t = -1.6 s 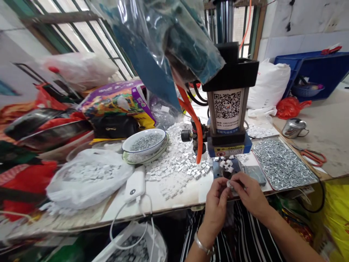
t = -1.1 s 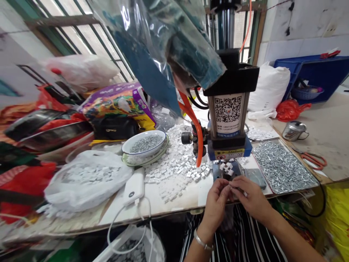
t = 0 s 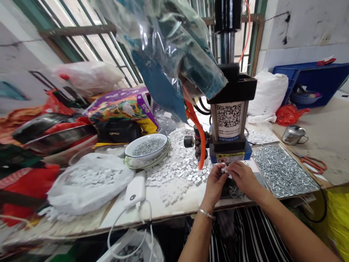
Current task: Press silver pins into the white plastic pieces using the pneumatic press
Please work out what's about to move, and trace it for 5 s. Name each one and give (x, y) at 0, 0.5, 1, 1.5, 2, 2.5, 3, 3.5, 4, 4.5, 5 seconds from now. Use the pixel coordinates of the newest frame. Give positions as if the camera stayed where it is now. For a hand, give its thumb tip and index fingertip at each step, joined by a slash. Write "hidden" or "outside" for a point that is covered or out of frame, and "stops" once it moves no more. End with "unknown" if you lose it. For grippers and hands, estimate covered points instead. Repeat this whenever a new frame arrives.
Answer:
white plastic multi-piece assembly: (225, 172) (226, 172) (229, 173) (228, 173) (231, 179) (228, 177) (228, 173) stops
silver pin: hidden hidden hidden hidden hidden hidden hidden (276, 173) (248, 189) (237, 190) (233, 197)
left hand: (229, 173)/(225, 168) (229, 175)/(226, 166) (231, 173)/(229, 169) (231, 173)/(228, 169) (226, 184)/(225, 180) (224, 177)/(223, 176) (221, 174)/(227, 171) (233, 192)/(237, 190) (235, 192)/(239, 194) (235, 195)/(237, 197) (218, 186)/(221, 189)
right hand: (229, 170)/(225, 172) (230, 172)/(223, 173) (255, 181)/(250, 180) (258, 188)/(254, 186) (273, 180)/(269, 177) (272, 179)/(269, 176) (273, 177)/(272, 180) (275, 175)/(276, 178) (252, 186)/(249, 186) (239, 189)/(237, 191) (236, 198)/(234, 200)

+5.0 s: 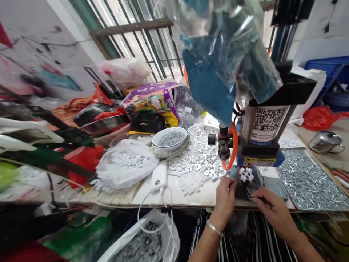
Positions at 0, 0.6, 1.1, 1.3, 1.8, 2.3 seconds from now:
white square plastic piece: hidden (226, 179) (246, 191) (247, 193) (253, 195) (247, 170)
silver pin: (251, 197) (248, 190) (249, 191) hidden hidden hidden
left hand: (235, 183)/(238, 186) (230, 181)/(231, 179) (244, 195)/(243, 186) (245, 196)/(243, 187) (248, 193)/(243, 188) (248, 177)/(244, 167)
right hand: (255, 199)/(252, 200) (252, 192)/(249, 194) (252, 190)/(247, 193) (254, 196)/(245, 195) (257, 196)/(251, 191) (251, 171)/(247, 170)

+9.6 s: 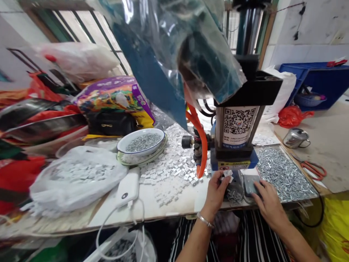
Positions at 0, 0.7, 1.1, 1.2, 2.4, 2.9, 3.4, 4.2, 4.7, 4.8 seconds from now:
white plastic cross core: hidden hidden hidden hidden hidden (180, 204) (195, 193) (228, 175) stops
silver pin: hidden hidden hidden hidden hidden hidden hidden (284, 181) (262, 196) (259, 197)
right hand: (254, 194)/(253, 184) (254, 201)/(251, 192) (254, 200)/(252, 193) (260, 197)/(256, 192) unknown

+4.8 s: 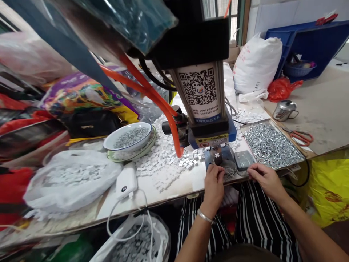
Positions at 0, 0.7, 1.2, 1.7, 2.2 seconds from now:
silver pin: (248, 170) (239, 179) (232, 176) (225, 178) (223, 177)
left hand: (221, 172)/(225, 173) (223, 180)/(227, 177) (226, 177)/(225, 176) (225, 178)/(223, 180) (223, 182)/(221, 176)
right hand: (248, 170)/(248, 174) (241, 179)/(239, 178) (233, 175)/(233, 178) (227, 176)/(227, 183) (224, 177)/(226, 184)

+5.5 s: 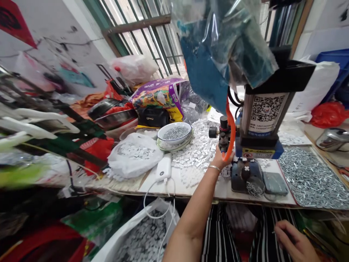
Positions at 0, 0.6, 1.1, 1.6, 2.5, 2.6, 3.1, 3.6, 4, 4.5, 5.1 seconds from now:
white square plastic piece: hidden hidden (248, 187) (255, 195) (252, 165) (250, 164) (246, 164) (247, 164) (247, 164) hidden hidden
right hand: (276, 232)/(275, 238) (270, 229)/(270, 233) (267, 196)/(262, 199) (260, 191)/(257, 195) (256, 168)/(254, 167) (253, 165)/(250, 164) (250, 166)/(244, 166) (262, 172)/(254, 165) (275, 191)/(272, 185) (296, 182)/(295, 177) (299, 179)/(298, 182)

